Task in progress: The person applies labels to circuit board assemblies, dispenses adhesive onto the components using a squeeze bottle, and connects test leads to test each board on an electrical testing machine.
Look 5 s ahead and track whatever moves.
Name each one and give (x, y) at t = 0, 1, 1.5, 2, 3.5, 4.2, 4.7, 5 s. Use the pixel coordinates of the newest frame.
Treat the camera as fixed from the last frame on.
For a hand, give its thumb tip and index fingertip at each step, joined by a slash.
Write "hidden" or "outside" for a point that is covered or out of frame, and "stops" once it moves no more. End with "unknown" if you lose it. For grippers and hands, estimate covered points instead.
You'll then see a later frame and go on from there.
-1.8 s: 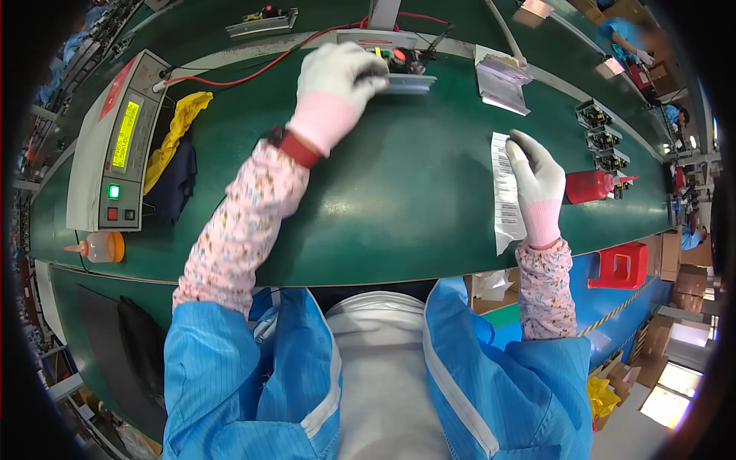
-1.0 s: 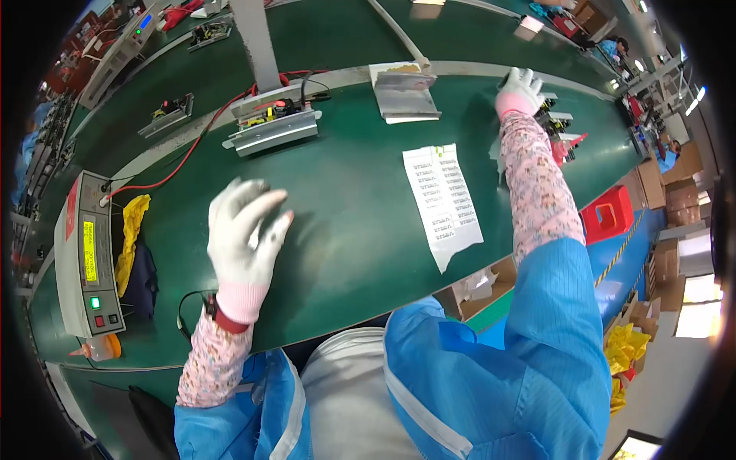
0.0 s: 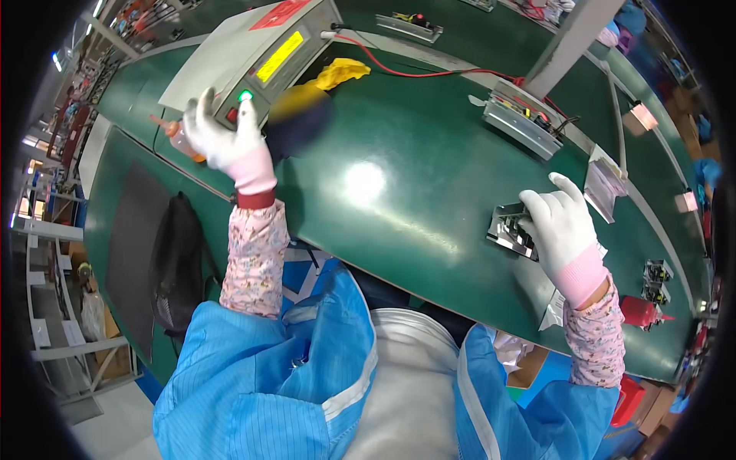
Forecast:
circuit board in aluminium bracket: (516, 231) (513, 219) (516, 222) (525, 216) (525, 216) (519, 213) stops
white sheet of barcode labels: (555, 308) (555, 308) (555, 308) (576, 279) (573, 280) (592, 261) stops
small barcode label: hidden hidden hidden hidden (592, 275) (534, 200) stops
left hand: (243, 103)/(211, 93) (493, 212)/(493, 157) (496, 217)/(494, 154) (519, 228)/(539, 190) (567, 290)/(572, 281) (510, 186)/(512, 181) (515, 188)/(513, 182) (518, 194)/(513, 182)
right hand: (531, 226)/(522, 193) (510, 208)/(511, 185) (555, 169)/(539, 162) (548, 327)/(561, 312) (583, 299)/(595, 280) (549, 198)/(540, 201) (544, 197)/(540, 201) (551, 207)/(559, 197)

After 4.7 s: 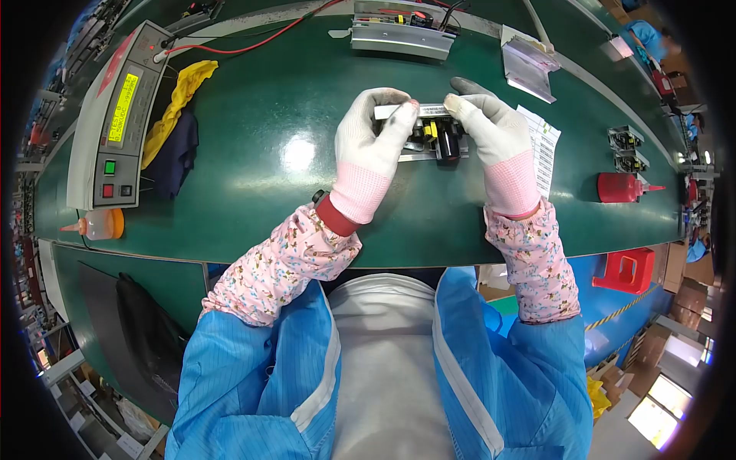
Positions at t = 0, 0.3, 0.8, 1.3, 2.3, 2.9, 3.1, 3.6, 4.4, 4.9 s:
circuit board in aluminium bracket: (423, 132) (423, 132) (430, 132) (446, 104) (427, 97) (436, 104) (438, 106) (438, 108) (430, 100) (430, 100)
red squeeze bottle: (620, 187) (620, 187) (620, 187) (620, 187) (630, 150) (542, 185) (543, 186) (570, 176) (555, 188) (556, 191)
left hand: (405, 108)/(404, 101) (412, 112)/(404, 100) (399, 102)/(383, 85) (457, 156)/(453, 114) (433, 147)/(423, 104) (434, 161)/(434, 127) (435, 158)/(438, 124) (435, 157)/(432, 120) (434, 141)/(431, 102) (435, 139)/(434, 102)
right hand: (449, 102)/(449, 108) (464, 110)/(471, 95) (505, 128)/(512, 96) (500, 113)/(491, 99) (645, 158)/(627, 121) (493, 208)/(560, 145) (495, 203)/(562, 154) (551, 189)/(577, 137) (522, 196)/(566, 163) (527, 200)/(567, 172)

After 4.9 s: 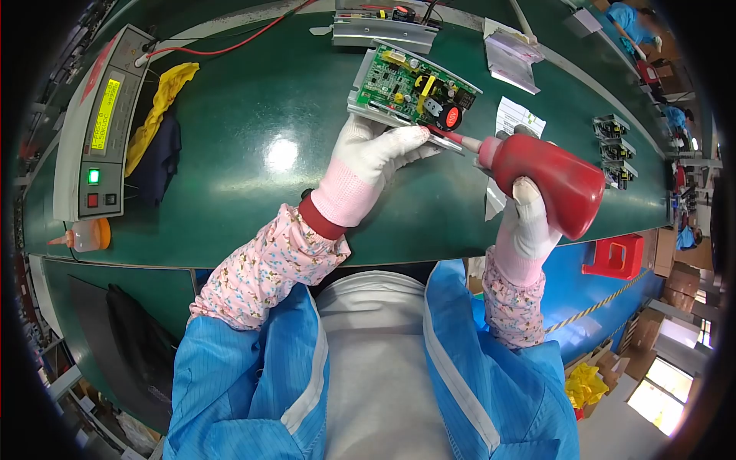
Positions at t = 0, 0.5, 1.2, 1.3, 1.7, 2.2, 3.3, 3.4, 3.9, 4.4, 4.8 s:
circuit board in aluminium bracket: (414, 93) (417, 90) (417, 125) (418, 126) (419, 128) (418, 125) (420, 119) (422, 120) (419, 117) (414, 144) (399, 165)
red squeeze bottle: (544, 181) (553, 175) (623, 207) (605, 203) (594, 186) (595, 194) (581, 213) (581, 212) (578, 212) (609, 171) (576, 150)
left hand: (420, 133)/(417, 96) (408, 124)/(417, 91) (411, 190)/(422, 113) (410, 193)/(425, 120) (406, 196)/(424, 137) (406, 180)/(420, 118) (410, 154)/(434, 124) (409, 156)/(436, 127) (407, 149)/(433, 128) (391, 106)/(444, 116) (376, 101)/(425, 126)
right hand: (515, 190)/(555, 160) (536, 180)/(550, 145) (622, 214)/(622, 163) (598, 208)/(609, 167) (570, 188)/(606, 159) (569, 197)/(610, 175) (541, 206)/(602, 188) (539, 206)/(601, 188) (533, 204)/(601, 188) (608, 175)/(603, 149) (568, 161)/(567, 127)

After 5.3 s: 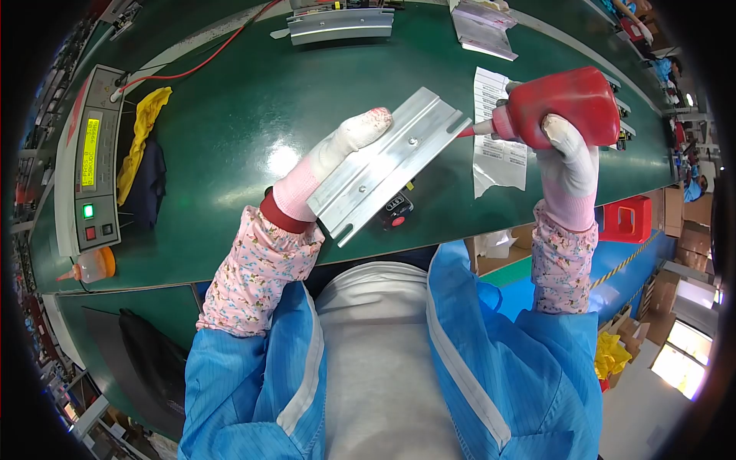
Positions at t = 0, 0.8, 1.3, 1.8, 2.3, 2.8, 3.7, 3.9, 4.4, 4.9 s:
circuit board in aluminium bracket: (340, 20) (340, 20) (341, 12) (340, 16) outside (141, 48) stops
circuit board in aluminium bracket: (389, 166) (388, 128) (384, 131) (384, 131) (384, 131) (383, 125) (364, 102) (363, 102) (347, 21) (363, 60)
red squeeze bottle: (560, 109) (583, 134) stops
black test lead with clip: outside outside outside outside (419, 42) (419, 45) (410, 69) (410, 70) outside (405, 35)
left hand: (371, 115)/(404, 137) (379, 111)/(372, 112) (356, 16)/outside (356, 27)/outside outside (359, 150)/(366, 123) (370, 129)/(362, 122) (368, 128)/(360, 120) (341, 26)/(333, 23) (364, 78)/(362, 70)
right hand: (548, 125)/(556, 86) (591, 144)/(580, 123) (406, 2)/(412, 6) outside (421, 48)/(422, 46) (417, 52)/(425, 57) (400, 83)/(414, 90) (405, 89)/(415, 91) (475, 101)/(474, 86) (403, 50)/(415, 44)

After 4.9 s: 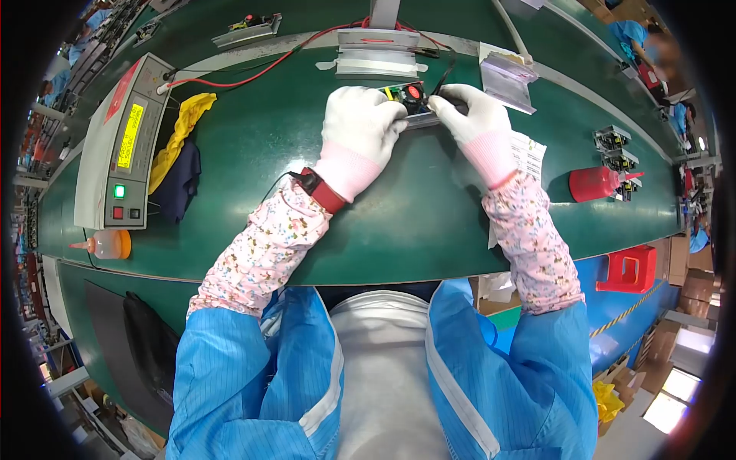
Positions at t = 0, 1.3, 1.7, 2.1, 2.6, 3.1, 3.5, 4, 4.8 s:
circuit board in aluminium bracket: (398, 105) (407, 105) (408, 104) (404, 105) (402, 105) (392, 62) (382, 59) stops
black test lead with clip: (438, 86) (439, 83) (442, 81) (443, 83) (440, 83) (423, 41) stops
right hand: (435, 101)/(446, 95) (431, 95)/(447, 102) (430, 91)/(445, 100) (431, 91)/(445, 102) (430, 96)/(445, 105) (464, 122)/(467, 108) (465, 126)/(466, 111) (470, 129)/(470, 113) (508, 233)/(514, 225)

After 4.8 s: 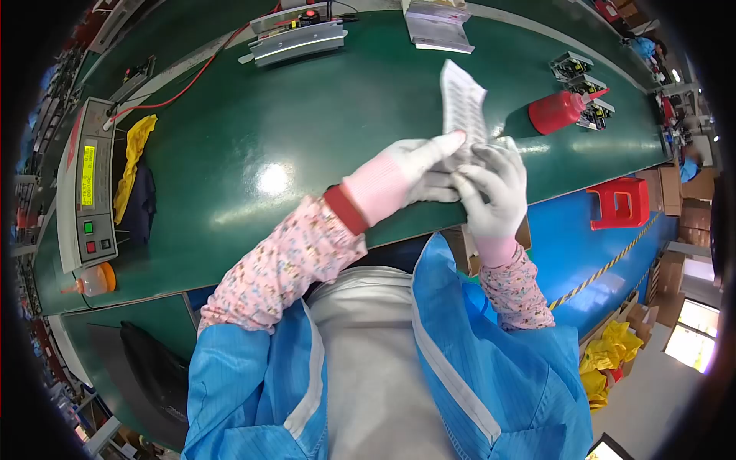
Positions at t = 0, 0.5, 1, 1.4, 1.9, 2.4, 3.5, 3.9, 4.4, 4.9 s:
circuit board in aluminium bracket: (595, 113) (595, 113) (595, 113) (595, 113) (595, 113) (595, 113) (636, 135) (388, 129) (346, 131) (346, 132)
white sheet of barcode labels: (462, 115) (448, 134) (442, 138) (438, 131) (436, 136) (439, 113) (470, 118) (475, 101) stops
small barcode label: hidden (473, 150) (473, 150) (468, 149) (472, 150) (486, 106) (417, 58) (372, 35) (341, 109) (334, 110)
left hand: (449, 147)/(460, 155) (450, 134)/(460, 131) (443, 125)/(456, 125) (440, 125)/(452, 125) (438, 128)/(449, 128) (443, 148)/(449, 120) (469, 183)/(473, 159) (314, 86)/(313, 64) (312, 114)/(319, 106) (313, 114)/(318, 109)
right hand: (460, 177)/(464, 166) (488, 157)/(493, 137) (492, 158)/(494, 142) (478, 160)/(486, 137) (488, 164)/(493, 146) (494, 152)/(501, 126) (635, 139)/(668, 148) (405, 125)/(395, 48) (368, 96)/(372, 87) (356, 94)/(362, 100)

